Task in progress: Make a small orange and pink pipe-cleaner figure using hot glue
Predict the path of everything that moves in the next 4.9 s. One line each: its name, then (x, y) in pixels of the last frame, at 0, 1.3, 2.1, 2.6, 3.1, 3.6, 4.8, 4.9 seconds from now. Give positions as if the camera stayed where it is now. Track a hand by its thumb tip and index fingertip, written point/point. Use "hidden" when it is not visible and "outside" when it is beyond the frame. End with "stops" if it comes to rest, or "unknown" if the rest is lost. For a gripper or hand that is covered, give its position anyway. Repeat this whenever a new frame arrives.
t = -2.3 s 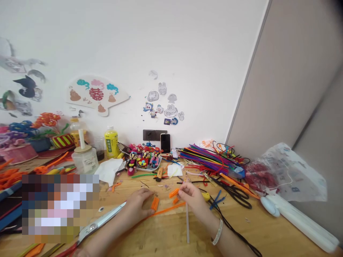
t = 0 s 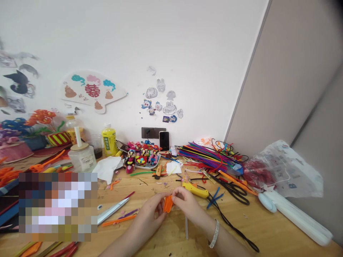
orange pipe-cleaner body piece: (167, 204) (168, 199) (167, 200) (167, 199) (168, 199) (167, 200) (164, 195) (164, 195)
left hand: (161, 214)/(172, 198) (169, 206)/(170, 194) (166, 202)/(165, 197) (164, 201)/(166, 194) (167, 200)/(170, 202) (165, 200)/(167, 210) (164, 197)/(165, 204) (164, 198)/(166, 200)
right hand: (171, 199)/(173, 199) (171, 200)/(167, 192) (173, 201)/(172, 199) (171, 202)/(169, 193) (171, 201)/(170, 200) (169, 204)/(170, 201) (178, 189)/(176, 185) (179, 188)/(175, 183)

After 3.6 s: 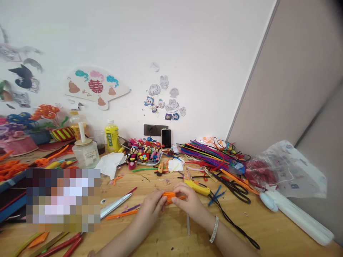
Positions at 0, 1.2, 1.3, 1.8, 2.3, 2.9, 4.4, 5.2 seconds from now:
left hand: (168, 196)/(169, 205) (166, 193)/(167, 200) (166, 194)/(168, 196) (170, 195)/(170, 201) (170, 196)/(171, 199) (166, 195)/(165, 195) (170, 197)/(171, 198) (168, 197)/(170, 199)
right hand: (171, 200)/(172, 198) (180, 186)/(178, 181) (181, 185)/(178, 180) (174, 196)/(173, 192) (174, 197)/(173, 193) (173, 196)/(174, 193) (172, 197)/(174, 195) (171, 198)/(169, 198)

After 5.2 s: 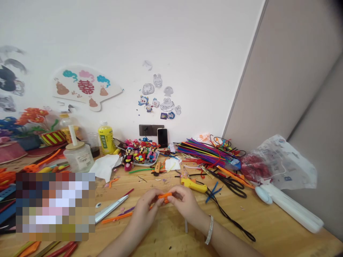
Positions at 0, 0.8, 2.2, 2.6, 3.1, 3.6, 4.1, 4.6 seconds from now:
orange pipe-cleaner body piece: (165, 196) (163, 197) (165, 203) stops
left hand: (165, 197)/(167, 199) (165, 198)/(167, 202) (171, 207)/(162, 211) (170, 206)/(159, 211) (171, 208)/(159, 212) (170, 208)/(159, 213) (170, 206)/(160, 214) (171, 208)/(164, 216)

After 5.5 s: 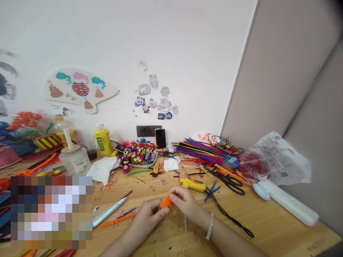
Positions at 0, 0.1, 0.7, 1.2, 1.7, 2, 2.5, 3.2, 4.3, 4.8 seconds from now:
left hand: (171, 207)/(162, 216) (171, 206)/(164, 216) (172, 207)/(163, 219) (168, 201)/(165, 209) (167, 200)/(164, 209) (165, 199)/(161, 211) (165, 199)/(164, 210) (165, 198)/(161, 211) (165, 200)/(161, 211) (167, 202)/(164, 207)
right hand: (169, 195)/(169, 201) (169, 195)/(168, 201) (167, 197)/(170, 203) (169, 191)/(170, 197) (168, 195)/(169, 198) (167, 195)/(167, 199) (168, 194)/(169, 201) (167, 195)/(168, 200) (167, 197)/(168, 203) (163, 201)/(164, 198)

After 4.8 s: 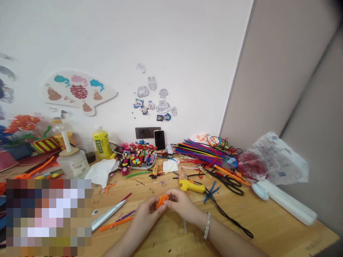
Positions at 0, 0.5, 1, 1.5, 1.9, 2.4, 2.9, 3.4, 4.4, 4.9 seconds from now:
orange pipe-cleaner body piece: (162, 201) (164, 202) (164, 199) (164, 200) (163, 201) (163, 202) (163, 203) (149, 189) (157, 207) (153, 210)
small orange pipe-cleaner piece: hidden hidden hidden hidden hidden hidden hidden hidden (164, 197) (158, 193)
left hand: (167, 204)/(163, 209) (169, 203)/(164, 211) (166, 200)/(166, 202) (165, 201)/(164, 204) (165, 201)/(164, 204) (165, 202)/(165, 206) (166, 202)/(163, 210) (152, 189)/(149, 187) (164, 197)/(163, 200) (159, 193)/(158, 201)
right hand: (162, 203)/(164, 200) (164, 201)/(165, 203) (165, 198)/(166, 198) (164, 197)/(167, 200) (164, 198)/(167, 197) (164, 199)/(166, 199) (164, 200)/(166, 200) (168, 203)/(165, 201) (165, 196)/(168, 194) (193, 186)/(186, 178)

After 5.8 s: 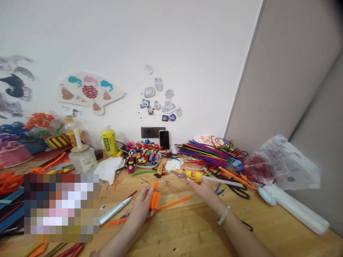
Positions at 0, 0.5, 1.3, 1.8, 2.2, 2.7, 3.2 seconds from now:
orange pipe-cleaner body piece: (155, 201) (157, 201) (158, 202) (157, 202) (158, 202) (161, 206) (166, 212)
small orange pipe-cleaner piece: (156, 186) (158, 186) (159, 187) (159, 187) (159, 186) (164, 190) (170, 197)
yellow hot glue gun: (192, 176) (182, 191) (183, 190) (185, 187) (186, 185) (185, 187) (193, 189)
left hand: (156, 187)/(155, 193) (158, 187)/(157, 194) (160, 188)/(158, 195) (161, 188)/(158, 194) (161, 188)/(158, 195) (163, 190)/(162, 198) (170, 196)/(168, 205)
right hand: (187, 178)/(185, 176) (179, 198)/(180, 201) (179, 196)/(178, 194) (180, 194)/(178, 189) (181, 191)/(179, 188) (190, 191)/(185, 181) (171, 198)/(170, 194)

